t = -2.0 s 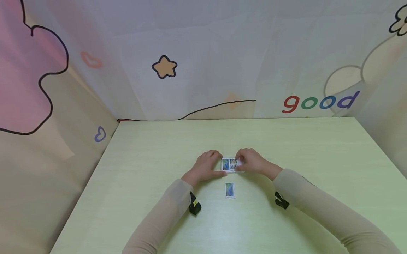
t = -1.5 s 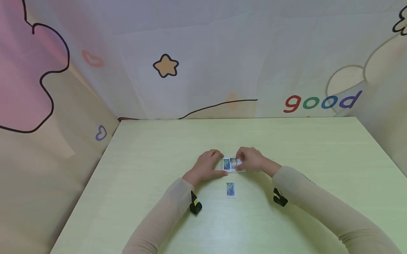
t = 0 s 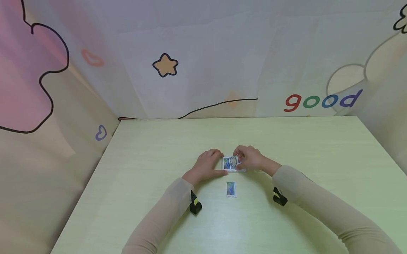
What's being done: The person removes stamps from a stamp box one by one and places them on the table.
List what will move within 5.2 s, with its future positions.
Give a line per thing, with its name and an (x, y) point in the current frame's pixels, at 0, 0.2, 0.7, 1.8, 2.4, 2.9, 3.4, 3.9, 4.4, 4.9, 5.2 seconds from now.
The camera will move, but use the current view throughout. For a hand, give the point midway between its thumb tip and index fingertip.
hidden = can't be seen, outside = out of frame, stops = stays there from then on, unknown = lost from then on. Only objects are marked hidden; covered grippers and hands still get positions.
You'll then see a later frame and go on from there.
stamp with dark and yellow picture: (234, 163) (234, 163) (234, 162) (237, 160) (238, 161) (239, 162) (241, 166) (240, 170) (242, 174) (243, 178) (243, 179)
right hand: (236, 160) (236, 160) (237, 158) (241, 155) (243, 155) (243, 156) (245, 159) (244, 163) (245, 165) (247, 169) (247, 171)

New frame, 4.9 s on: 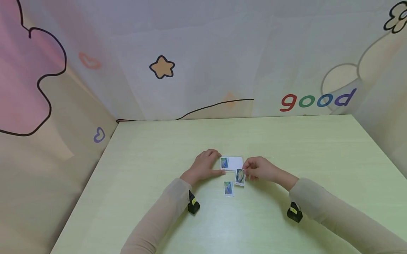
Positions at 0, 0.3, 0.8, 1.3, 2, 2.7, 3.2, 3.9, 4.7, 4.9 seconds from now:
stamp with dark and yellow picture: (240, 177) (240, 179) (241, 182) (241, 184) (241, 186) stops
right hand: (244, 169) (244, 171) (244, 173) (243, 176) stops

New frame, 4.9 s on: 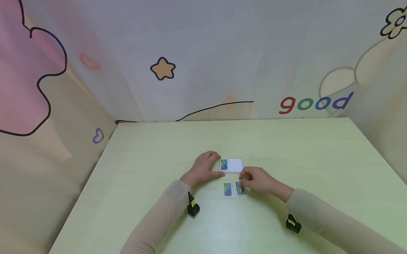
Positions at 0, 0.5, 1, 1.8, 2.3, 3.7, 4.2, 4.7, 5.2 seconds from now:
right hand: (241, 177) (240, 173) (240, 169) (236, 161) (231, 158) (227, 162) stops

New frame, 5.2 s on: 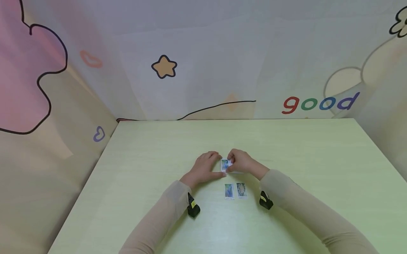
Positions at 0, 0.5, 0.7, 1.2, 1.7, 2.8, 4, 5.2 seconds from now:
right hand: (228, 163) (228, 162) (228, 162) (227, 162) (229, 160) (231, 157) stops

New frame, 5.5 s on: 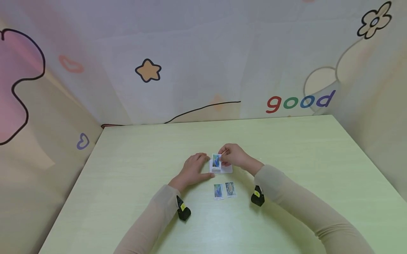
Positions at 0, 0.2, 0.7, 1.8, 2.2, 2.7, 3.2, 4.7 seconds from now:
stamp with blue-green picture: (216, 162) (218, 162) (219, 163) (232, 169) (235, 174) (238, 179) (242, 183) (242, 188)
right hand: (221, 155) (222, 155) (224, 156) (236, 161) (237, 165) (241, 170) (243, 175) (244, 180)

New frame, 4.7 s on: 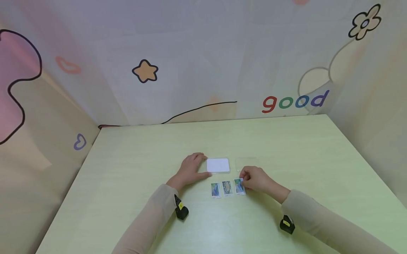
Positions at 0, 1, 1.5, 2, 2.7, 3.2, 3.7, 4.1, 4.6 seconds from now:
right hand: (241, 178) (241, 179) (240, 179) (240, 176) (239, 168) (240, 162) (242, 160) stops

